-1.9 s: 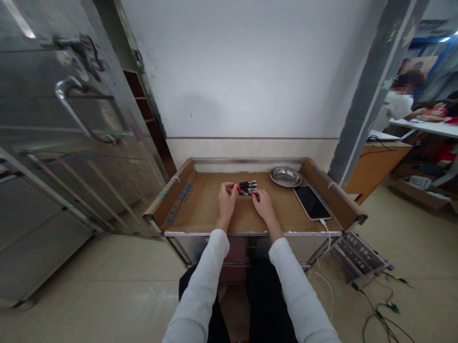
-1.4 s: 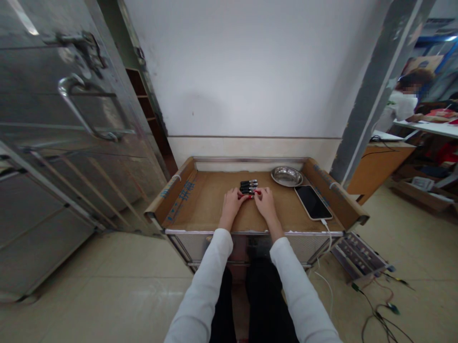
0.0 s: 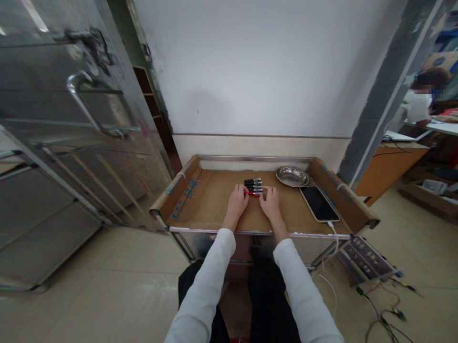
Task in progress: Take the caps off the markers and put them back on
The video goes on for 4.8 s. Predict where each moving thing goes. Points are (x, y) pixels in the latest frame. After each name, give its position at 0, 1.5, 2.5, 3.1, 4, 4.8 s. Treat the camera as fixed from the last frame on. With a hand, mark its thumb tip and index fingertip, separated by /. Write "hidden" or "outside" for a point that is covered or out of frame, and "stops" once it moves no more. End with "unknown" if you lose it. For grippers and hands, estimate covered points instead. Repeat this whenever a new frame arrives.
left hand: (245, 193)/(247, 192) (236, 189)/(238, 188) (249, 198)/(251, 197) (244, 186)/(245, 180) (250, 192)/(253, 187) (252, 195)/(255, 192)
right hand: (262, 194)/(262, 189) (267, 193)/(262, 191) (260, 197)/(257, 195) (256, 196)/(256, 196) (259, 190)/(255, 191) (263, 190)/(258, 187)

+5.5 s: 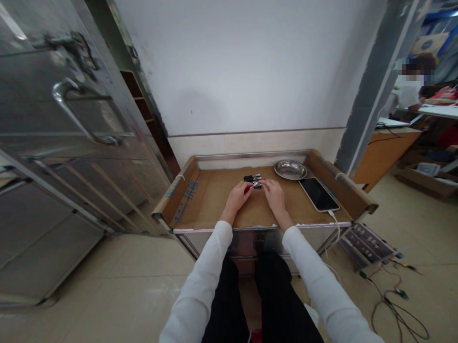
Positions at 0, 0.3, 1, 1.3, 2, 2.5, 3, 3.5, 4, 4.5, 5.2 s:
red marker: (255, 185) (255, 184) (250, 185) (246, 183) (232, 184) stops
black marker: (255, 188) (255, 188) (255, 188) (255, 188) (252, 187) (255, 187) (254, 188) (254, 188) (253, 186) (252, 191) (243, 182)
left hand: (252, 189)/(253, 187) (252, 190)/(254, 187) (252, 188)/(252, 186) (246, 185)/(246, 183) (238, 185)/(237, 185) (249, 190)/(250, 189) (249, 191)/(250, 190) (250, 191)/(250, 191) (252, 190)/(253, 188) (253, 193)/(254, 189) (245, 184)/(245, 184)
right hand: (264, 184)/(259, 182) (264, 183)/(259, 181) (257, 190)/(253, 175) (258, 193)/(251, 176) (263, 190)/(259, 188) (262, 191)/(259, 188) (261, 190)/(259, 189) (259, 189)/(257, 189) (256, 191)/(251, 189) (262, 185)/(260, 184) (255, 194)/(254, 174)

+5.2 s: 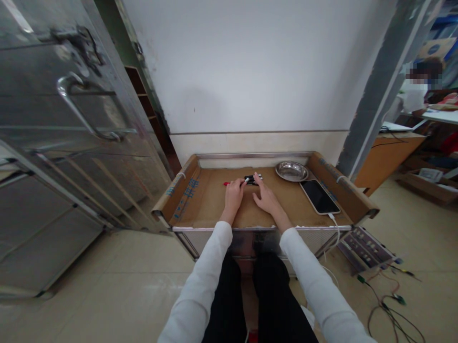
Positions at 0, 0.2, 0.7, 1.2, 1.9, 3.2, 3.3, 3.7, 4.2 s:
black marker: (244, 182) (236, 183) (234, 184) (231, 184) stops
left hand: (245, 184)/(245, 184) (239, 184)/(237, 184) (237, 186)/(236, 185) (237, 183)/(235, 183) (250, 187)/(251, 185) (254, 191)/(255, 191) (254, 191)/(255, 191) (254, 189)/(255, 185) (253, 190)/(257, 181)
right hand: (255, 194)/(256, 175) (255, 194)/(253, 182) (254, 195)/(252, 184) (258, 192)/(256, 183) (262, 191)/(258, 186) (260, 190)/(259, 190) (260, 190)/(259, 190) (259, 190)/(254, 187) (264, 185)/(261, 183)

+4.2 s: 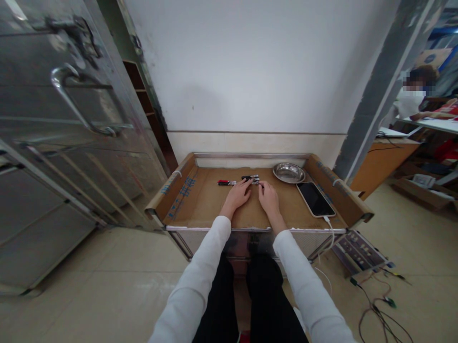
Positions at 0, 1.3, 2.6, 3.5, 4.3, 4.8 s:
black marker: (251, 183) (249, 187) (231, 186) (227, 187) stops
left hand: (250, 190)/(254, 181) (252, 188)/(251, 188) (231, 188)/(233, 186) (244, 191)/(247, 191) stops

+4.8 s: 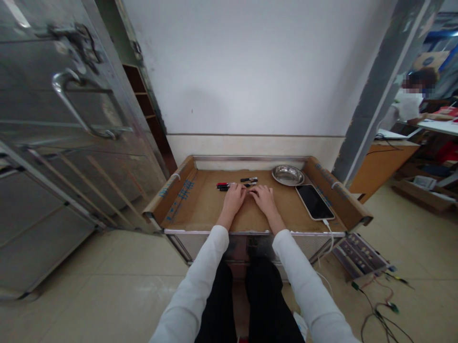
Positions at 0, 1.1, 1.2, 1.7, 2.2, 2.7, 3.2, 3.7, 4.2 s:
black marker: (248, 189) (248, 184) (248, 191) (248, 190) (233, 184) (229, 189) stops
left hand: (243, 191)/(245, 191) (247, 193)/(253, 185) (249, 193)/(251, 187) (248, 192)/(249, 190) (238, 184)/(236, 183) (232, 191)/(230, 189) (230, 192)/(229, 189) (234, 193)/(235, 186) (234, 192)/(235, 187)
right hand: (252, 192)/(250, 192) (261, 187)/(259, 186) (262, 187)/(260, 186) (259, 189)/(257, 188) (252, 194)/(252, 176) (254, 194)/(249, 190) (254, 193)/(250, 188) (254, 192)/(251, 182) (252, 190)/(249, 180)

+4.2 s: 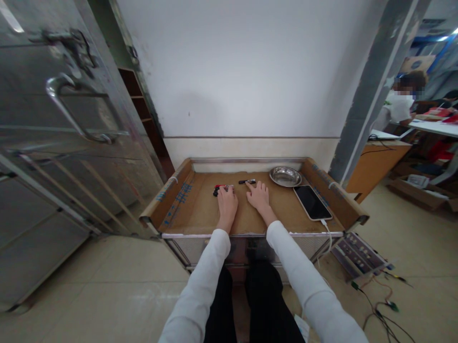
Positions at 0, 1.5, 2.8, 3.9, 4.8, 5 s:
black marker: (247, 181) (247, 181) (251, 190) (243, 184) (226, 193) (223, 196)
left hand: (232, 194)/(233, 189) (246, 190)/(247, 189) (254, 192)/(254, 189) (244, 187)/(244, 183) (228, 196)/(224, 191) (237, 195)/(240, 192)
right hand: (250, 192)/(248, 182) (256, 189)/(255, 190) (259, 185)/(257, 183) (255, 195)/(255, 174) (254, 195)/(249, 190) (254, 195)/(249, 190)

